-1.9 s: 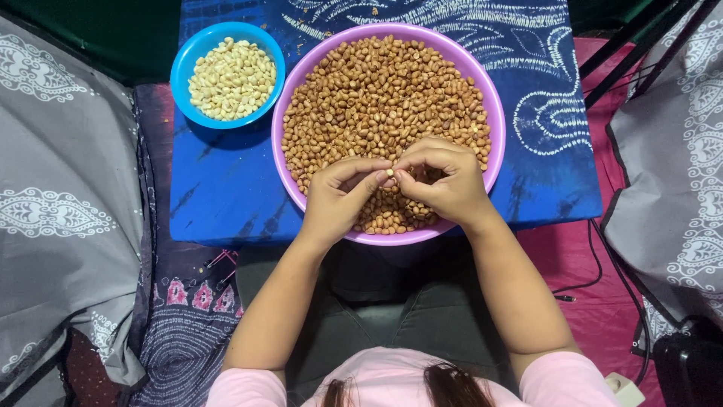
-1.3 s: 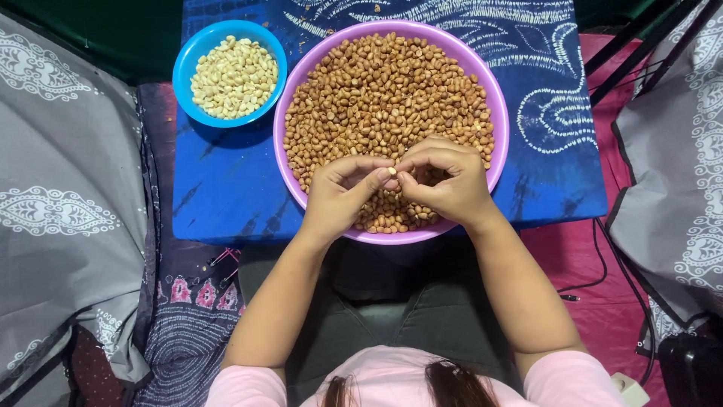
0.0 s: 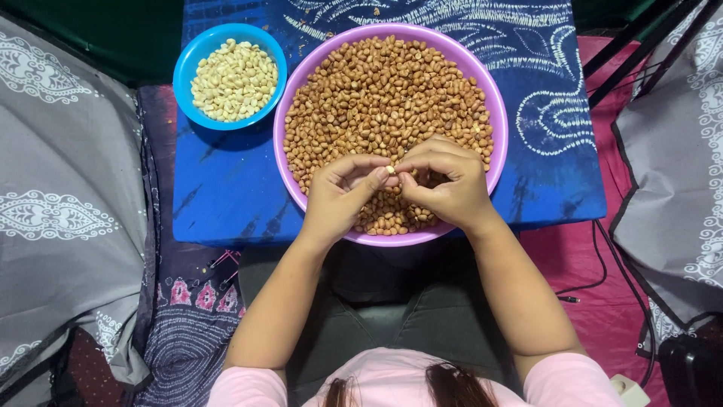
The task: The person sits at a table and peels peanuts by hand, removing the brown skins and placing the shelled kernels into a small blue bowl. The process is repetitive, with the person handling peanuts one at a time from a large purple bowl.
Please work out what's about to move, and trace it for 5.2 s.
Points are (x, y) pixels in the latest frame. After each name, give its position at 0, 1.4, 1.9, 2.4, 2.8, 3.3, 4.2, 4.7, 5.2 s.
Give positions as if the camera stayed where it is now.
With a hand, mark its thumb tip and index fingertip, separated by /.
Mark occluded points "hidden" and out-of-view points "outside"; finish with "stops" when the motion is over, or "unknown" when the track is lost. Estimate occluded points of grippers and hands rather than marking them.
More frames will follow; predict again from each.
left hand: (385, 172)/(387, 160) (396, 189)/(392, 171) (393, 183)/(393, 163) (392, 180)/(390, 161) (396, 185)/(393, 165) (392, 184)/(392, 165) (394, 191)/(394, 170) (387, 183)/(392, 162) (387, 176)/(391, 162)
right hand: (400, 171)/(398, 171) (398, 171)/(404, 180) (416, 165)/(410, 165) (398, 172)/(400, 174) (398, 170)/(403, 174) (398, 172)/(404, 176) (398, 171)/(405, 180) (418, 168)/(406, 174) (397, 171)/(400, 172)

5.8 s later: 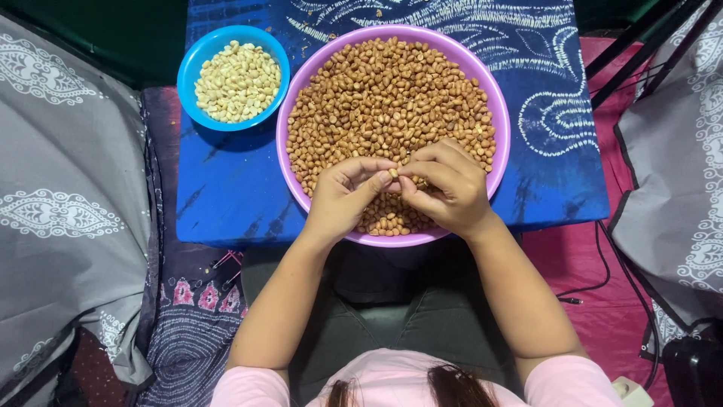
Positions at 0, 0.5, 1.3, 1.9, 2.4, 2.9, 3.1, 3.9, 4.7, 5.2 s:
right hand: (399, 172)/(402, 174) (399, 170)/(403, 174) (399, 172)/(402, 175) (398, 172)/(401, 175) (397, 175)/(402, 176) (400, 170)/(405, 174) (400, 171)/(406, 177) (399, 172)/(402, 173) (401, 169)/(403, 171) (417, 166)/(411, 174)

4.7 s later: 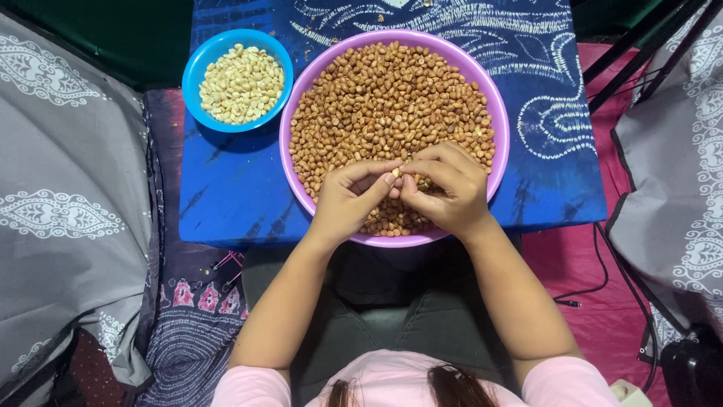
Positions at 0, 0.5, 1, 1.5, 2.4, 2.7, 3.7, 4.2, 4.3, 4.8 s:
right hand: (403, 170)/(404, 172) (419, 168)/(412, 175) (402, 170)/(402, 167) stops

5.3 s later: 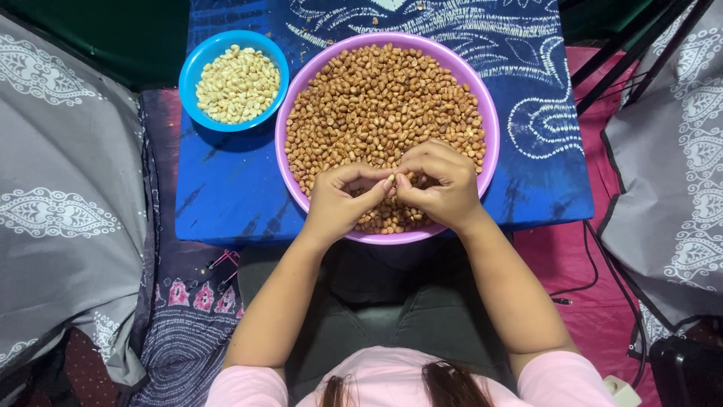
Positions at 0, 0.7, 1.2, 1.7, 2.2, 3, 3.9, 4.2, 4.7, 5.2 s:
left hand: (388, 186)/(390, 170) (384, 179)/(388, 162) (380, 176)/(388, 164) (381, 181)/(383, 164) (383, 181)/(380, 170) (383, 181)/(382, 170) (380, 170)/(383, 157) (385, 177)/(385, 156) (386, 177)/(386, 161) (382, 172)/(385, 159)
right hand: (395, 169)/(399, 176) (393, 170)/(395, 174) (388, 172)/(421, 182) (386, 173)/(418, 187) (387, 177)/(421, 190) (382, 178)/(417, 196) (390, 173)/(411, 186) (390, 176)/(415, 189) stops

